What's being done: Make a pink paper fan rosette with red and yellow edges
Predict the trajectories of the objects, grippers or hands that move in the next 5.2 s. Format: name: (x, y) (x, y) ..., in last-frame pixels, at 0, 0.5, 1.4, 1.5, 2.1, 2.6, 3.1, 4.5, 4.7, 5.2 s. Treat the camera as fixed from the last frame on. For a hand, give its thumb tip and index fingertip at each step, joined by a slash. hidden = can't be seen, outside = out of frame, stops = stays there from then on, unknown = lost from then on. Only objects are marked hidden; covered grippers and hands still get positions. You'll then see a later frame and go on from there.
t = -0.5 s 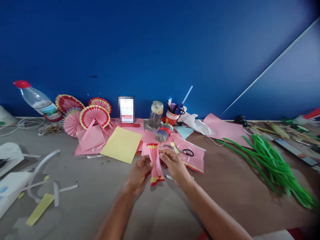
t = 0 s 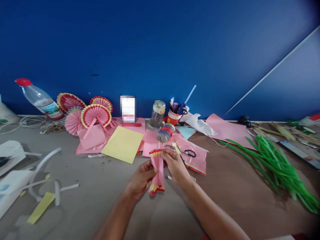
pleated pink paper with red and yellow edges: (158, 171) (157, 172) (158, 174) (157, 177) (156, 165) (149, 158) (150, 170) (152, 193) (152, 192) (151, 189)
left hand: (162, 170)/(162, 162) (162, 169)/(164, 162) (161, 173)/(163, 167) (162, 175)/(163, 171) (159, 165)/(159, 157) (152, 161)/(152, 155) (144, 175)/(147, 162) (141, 199)/(147, 193) (139, 198)/(146, 194) (140, 188)/(143, 191)
right hand: (159, 153)/(162, 158) (161, 153)/(162, 156) (162, 153)/(162, 155) (162, 155)/(163, 155) (162, 153)/(160, 150) (158, 164)/(154, 164) (162, 170)/(160, 174) (161, 199)/(161, 197) (161, 194)/(163, 197) (160, 187)/(163, 190)

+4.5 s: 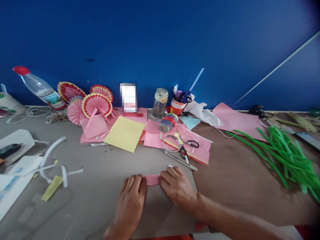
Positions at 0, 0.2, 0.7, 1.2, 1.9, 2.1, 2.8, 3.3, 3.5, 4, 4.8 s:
pleated pink paper with red and yellow edges: (153, 180) (152, 179) (151, 177) (151, 176) (152, 177) (152, 178) (150, 178) (149, 178) (149, 178) (148, 178) (153, 172)
left hand: (141, 185)/(147, 180) (140, 184)/(146, 180) (141, 175)/(143, 178) (139, 175)/(142, 179) (138, 180)/(141, 183) (139, 181)/(142, 182) (129, 183)/(140, 179) (130, 178)/(137, 178) (128, 182)/(137, 182) (132, 187)/(138, 181) (149, 175)/(149, 163)
right hand: (160, 186)/(161, 184) (161, 181)/(163, 184) (161, 175)/(163, 177) (164, 173)/(163, 176) (166, 181)/(164, 181) (166, 181)/(164, 181) (169, 184)/(161, 179) (168, 184)/(162, 180) (169, 184)/(162, 180) (169, 182)/(164, 181) (170, 169)/(166, 171)

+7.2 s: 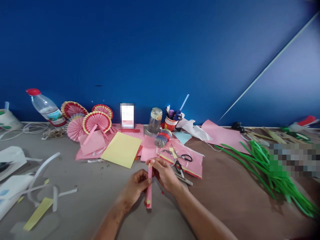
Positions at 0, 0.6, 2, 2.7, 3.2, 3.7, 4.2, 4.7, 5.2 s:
pleated pink paper with red and yellow edges: (150, 184) (150, 184) (150, 182) (135, 168) (138, 170) (141, 171) (140, 173) (138, 170) (141, 171)
thin white tape roll: (166, 157) (166, 157) (166, 157) (166, 157) (166, 157) (165, 157) (164, 160) (155, 160) (154, 160)
left hand: (155, 178)/(148, 182) (156, 177)/(148, 182) (154, 176)/(148, 180) (138, 164)/(135, 166) (142, 166)/(139, 167) (144, 167)/(141, 167) (144, 168)/(140, 169) (141, 165)/(138, 165) (143, 168)/(141, 167)
right hand: (150, 161)/(148, 165) (151, 162)/(151, 154) (154, 155)/(149, 155) (163, 154)/(160, 149) unknown

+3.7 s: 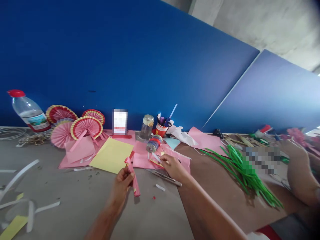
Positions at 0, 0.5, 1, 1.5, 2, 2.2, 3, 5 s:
pleated pink paper with red and yellow edges: (133, 176) (133, 177) (132, 174) (134, 176) (133, 180) (133, 181) (137, 184) (143, 188)
multicolored thread spool: (154, 144) (154, 144) (154, 144) (154, 144) (153, 145) (152, 145) (161, 120) (161, 161)
thin white tape roll: (157, 161) (156, 162) (148, 163) stops
stack of pink sheets with red and yellow edge: (180, 160) (180, 160) (180, 160) (180, 160) (180, 160) (180, 160) (165, 156) (165, 149)
left hand: (137, 172)/(133, 173) (137, 173)/(132, 174) (133, 170)/(130, 171) (135, 174)/(133, 173) (134, 177)/(133, 172) (134, 178)/(133, 172) (130, 173)/(130, 169) unknown
right hand: (161, 162)/(159, 165) (153, 162)/(153, 168) (148, 168)/(144, 166) (163, 152)/(159, 156) (160, 148)/(149, 140) (158, 148)/(149, 140) (158, 128)/(161, 116) (167, 156)/(156, 150)

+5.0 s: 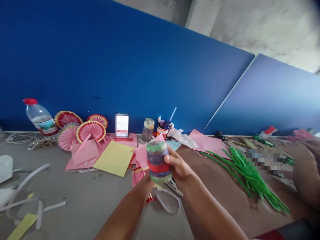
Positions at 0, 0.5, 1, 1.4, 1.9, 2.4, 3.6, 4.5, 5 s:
multicolored thread spool: (159, 162) (167, 148) (171, 140) (154, 147) (169, 140) (180, 145) hidden (163, 152) (163, 152)

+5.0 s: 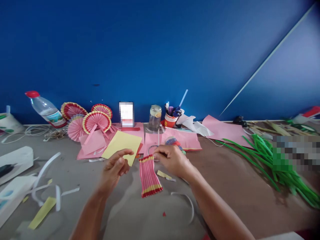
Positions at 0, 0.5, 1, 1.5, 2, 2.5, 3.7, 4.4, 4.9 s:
multicolored thread spool: (174, 144) (174, 144) (174, 144) (174, 144) (174, 144) (174, 144) hidden (157, 169) (172, 144)
black-handled scissors: (179, 167) (179, 167) (179, 167) (181, 164) (194, 162) (191, 154) (140, 167) (168, 155) (168, 155)
left hand: (126, 157)/(132, 152) (141, 170)/(143, 172) (135, 163)/(138, 164) (132, 162)/(136, 163) (131, 161)/(134, 162) (146, 168)/(148, 171) (141, 163)/(141, 166) (134, 171)/(139, 173) (111, 158)/(113, 159)
right hand: (155, 153)/(153, 159) (160, 150)/(154, 153) (185, 168)/(182, 173) (185, 164)/(184, 165) (201, 165)/(203, 168) (198, 157)/(195, 161) (140, 175)/(142, 161) (158, 171)/(161, 149) (177, 152)/(172, 134)

